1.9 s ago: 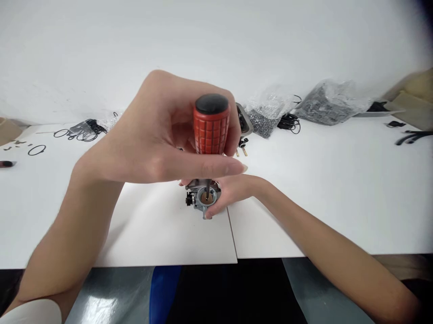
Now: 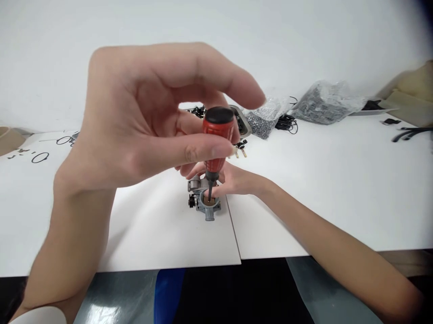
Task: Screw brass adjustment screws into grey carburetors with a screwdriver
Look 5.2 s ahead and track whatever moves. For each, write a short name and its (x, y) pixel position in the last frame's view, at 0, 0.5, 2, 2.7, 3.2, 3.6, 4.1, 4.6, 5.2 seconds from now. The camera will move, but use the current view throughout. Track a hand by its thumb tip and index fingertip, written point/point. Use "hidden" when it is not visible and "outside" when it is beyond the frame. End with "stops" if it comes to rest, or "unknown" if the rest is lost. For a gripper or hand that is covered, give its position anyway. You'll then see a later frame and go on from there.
red-handled screwdriver: (216, 159) hidden (217, 162) (214, 163) (214, 159) (210, 170) (216, 165) (208, 160) (207, 160)

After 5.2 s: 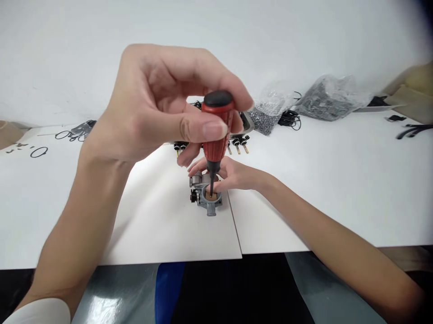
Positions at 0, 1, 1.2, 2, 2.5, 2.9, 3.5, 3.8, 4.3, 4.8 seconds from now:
left hand: (238, 130)/(247, 106) (244, 132)/(237, 107) (241, 117)/(254, 94) (248, 137)/(244, 100) unknown

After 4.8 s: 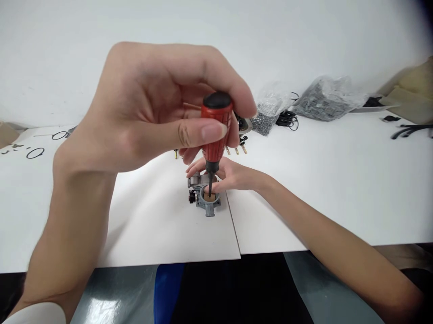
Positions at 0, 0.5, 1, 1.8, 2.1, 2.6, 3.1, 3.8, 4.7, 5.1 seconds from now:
red-handled screwdriver: (214, 148) (214, 161) (225, 153) (218, 155) (214, 155) (217, 158) (221, 153) (218, 155) (218, 161) (217, 156)

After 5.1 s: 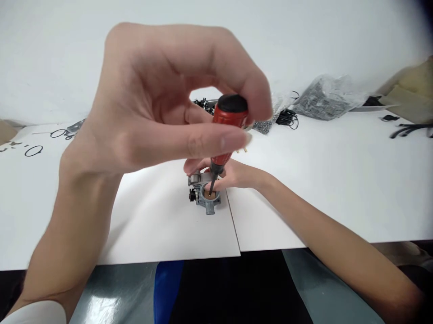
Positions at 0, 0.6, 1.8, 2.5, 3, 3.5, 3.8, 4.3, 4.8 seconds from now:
red-handled screwdriver: (221, 154) (218, 155) (217, 153) (219, 145) (221, 146) (221, 150) hidden hidden hidden

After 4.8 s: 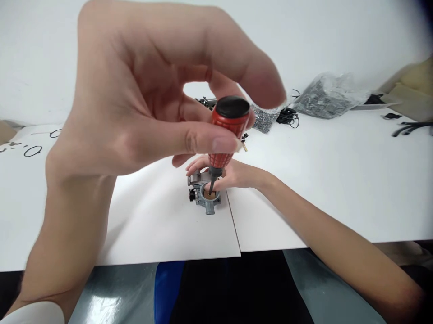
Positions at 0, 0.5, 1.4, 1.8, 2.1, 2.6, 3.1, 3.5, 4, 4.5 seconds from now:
red-handled screwdriver: hidden hidden (219, 157) hidden hidden hidden (214, 150) (219, 158) (211, 156) (206, 154)

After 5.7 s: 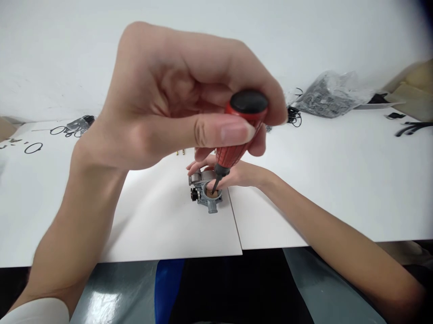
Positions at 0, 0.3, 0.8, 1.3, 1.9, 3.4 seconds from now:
red-handled screwdriver: (231, 151) (228, 142) (228, 148) (232, 149) (168, 43) (185, 158)
grey carburetor: (208, 189) (209, 189) (209, 189) (209, 190) (213, 187) (284, 184)
right hand: (208, 189)/(190, 174) (209, 188)/(191, 174) (207, 189)/(190, 176) (209, 189)/(189, 174) (213, 184)/(194, 172) (306, 187)/(291, 181)

